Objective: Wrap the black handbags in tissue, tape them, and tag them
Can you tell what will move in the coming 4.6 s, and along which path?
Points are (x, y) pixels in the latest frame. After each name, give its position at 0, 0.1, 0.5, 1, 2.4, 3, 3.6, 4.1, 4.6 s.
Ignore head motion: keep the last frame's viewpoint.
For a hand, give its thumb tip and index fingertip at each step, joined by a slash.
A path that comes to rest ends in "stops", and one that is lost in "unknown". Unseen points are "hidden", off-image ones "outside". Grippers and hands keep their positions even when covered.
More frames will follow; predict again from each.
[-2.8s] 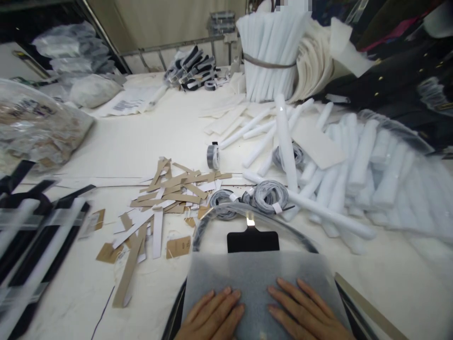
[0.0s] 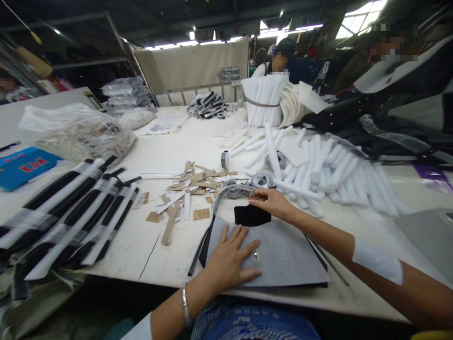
white tissue sheet: (268, 251) (267, 253) (257, 256) (257, 258) (258, 255) (259, 256) (259, 253) (256, 254) (256, 254)
white rectangular foam pad: (293, 151) (293, 151) (293, 151) (293, 151) (293, 151) (293, 151) (293, 151) (248, 255) (254, 256)
left hand: (260, 275)/(260, 242) (260, 275)/(260, 242) (261, 276)/(258, 245) (252, 285)/(266, 280) (250, 290)/(268, 280) (253, 280)/(265, 278) (250, 284)/(268, 278) (246, 290)/(262, 274) (246, 288)/(263, 277)
right hand: (250, 200)/(250, 201) (255, 214)/(252, 214) (266, 259)/(251, 252) (264, 260)/(251, 256) (257, 259)/(255, 256) (294, 175)/(290, 170) (306, 156)/(312, 146) (297, 274)/(264, 259) (301, 285)/(268, 263)

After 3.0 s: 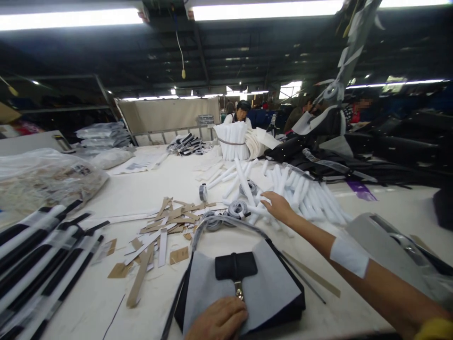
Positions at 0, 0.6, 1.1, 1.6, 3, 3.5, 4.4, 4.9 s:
white rectangular foam pad: (260, 179) (260, 179) (230, 295) (237, 296) (241, 298) (239, 299) (244, 292) (245, 289)
translucent wrapping strip: hidden hidden hidden hidden hidden (325, 258) (311, 285) (266, 320)
left hand: (237, 323)/(248, 316) (234, 330)/(251, 315) outside/(246, 314) (231, 339)/(248, 317) (244, 323)/(259, 301) (232, 318)/(255, 298) (229, 307)/(257, 289) (249, 315)/(258, 288)
right hand: (262, 200)/(259, 196) (269, 182)/(272, 174) (277, 301)/(244, 290) (284, 314)/(250, 296) (308, 250)/(305, 242) (332, 263)/(324, 250) (381, 332)/(353, 309) (281, 325)/(271, 312)

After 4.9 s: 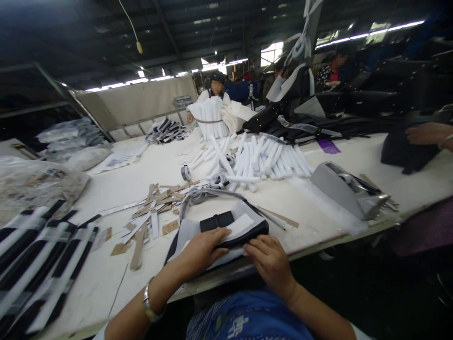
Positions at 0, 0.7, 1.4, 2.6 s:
right hand: (247, 251)/(241, 246) (264, 245)/(257, 243) (261, 245)/(255, 241) (258, 241)/(243, 236)

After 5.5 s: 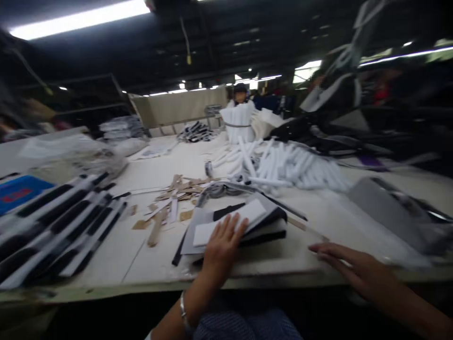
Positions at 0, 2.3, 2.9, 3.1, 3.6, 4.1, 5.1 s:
black handbag: (234, 225) (229, 239) (229, 240) (229, 240) (228, 239) (228, 240) (230, 243)
white tissue sheet: (229, 221) (228, 239) (228, 240) (228, 241) (227, 239) (226, 240) (227, 243)
white rectangular foam pad: (230, 223) (230, 240) (228, 243) stops
translucent wrapping strip: (311, 232) (253, 205) (253, 197) (252, 199) (249, 197) (263, 260) (272, 275)
left hand: (235, 240)/(247, 222) (241, 256)/(251, 245) (235, 259)/(249, 249) (234, 259)/(249, 248) (232, 258)/(249, 246) (236, 258)/(248, 244) (256, 274)/(264, 252)
right hand: (324, 259)/(313, 252) (244, 202)/(247, 198) (245, 198)/(248, 193) (246, 199)/(248, 198) (251, 184)/(248, 189) (277, 263)/(257, 256) (282, 278)/(269, 268)

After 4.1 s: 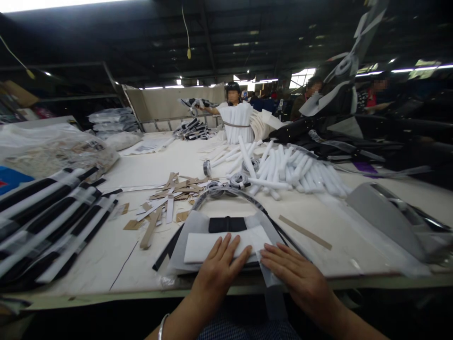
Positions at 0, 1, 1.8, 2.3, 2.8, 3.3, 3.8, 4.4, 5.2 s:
white rectangular foam pad: (228, 246) (225, 245) (226, 241) stops
translucent wrapping strip: (268, 264) (272, 279) (269, 270) (267, 272) (272, 293) (268, 275) (269, 283) (278, 305) (274, 308)
left hand: (238, 262)/(250, 247) (259, 279)/(267, 256) (258, 280)/(267, 256) (259, 283)/(267, 256) (261, 285)/(267, 256) (257, 285)/(266, 252) (260, 266)/(267, 253) (257, 265)/(265, 253) (256, 263)/(265, 253)
right hand: (282, 268)/(261, 260) (288, 285)/(275, 273) (297, 261)/(285, 248) (286, 306)/(272, 302) (298, 334)/(290, 312) (286, 282)/(274, 281) (293, 293)/(277, 286) (287, 314)/(270, 305) outside/(274, 328)

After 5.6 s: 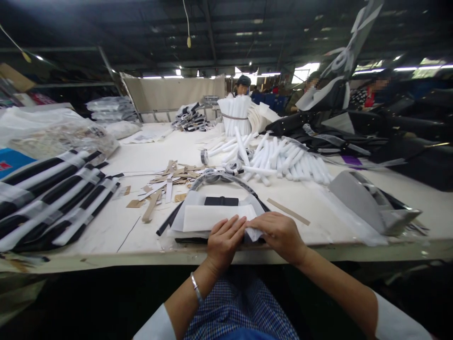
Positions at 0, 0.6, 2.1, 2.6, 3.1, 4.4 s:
black handbag: (223, 217) (221, 220) (213, 216) (213, 216) (213, 216) (221, 223)
white tissue sheet: (220, 216) (217, 220) (211, 217) (211, 217) (211, 217) (218, 223)
white rectangular foam pad: (220, 218) (220, 223) (208, 221) (208, 221) (208, 221) (223, 227)
piece of clear tape: hidden hidden (394, 191) (426, 210) (408, 224) (242, 213)
right hand: (259, 226)/(246, 225) (245, 214)/(246, 211) (395, 177)/(392, 182) (443, 207)/(446, 212) (401, 220)/(405, 228) (249, 216)/(246, 217)

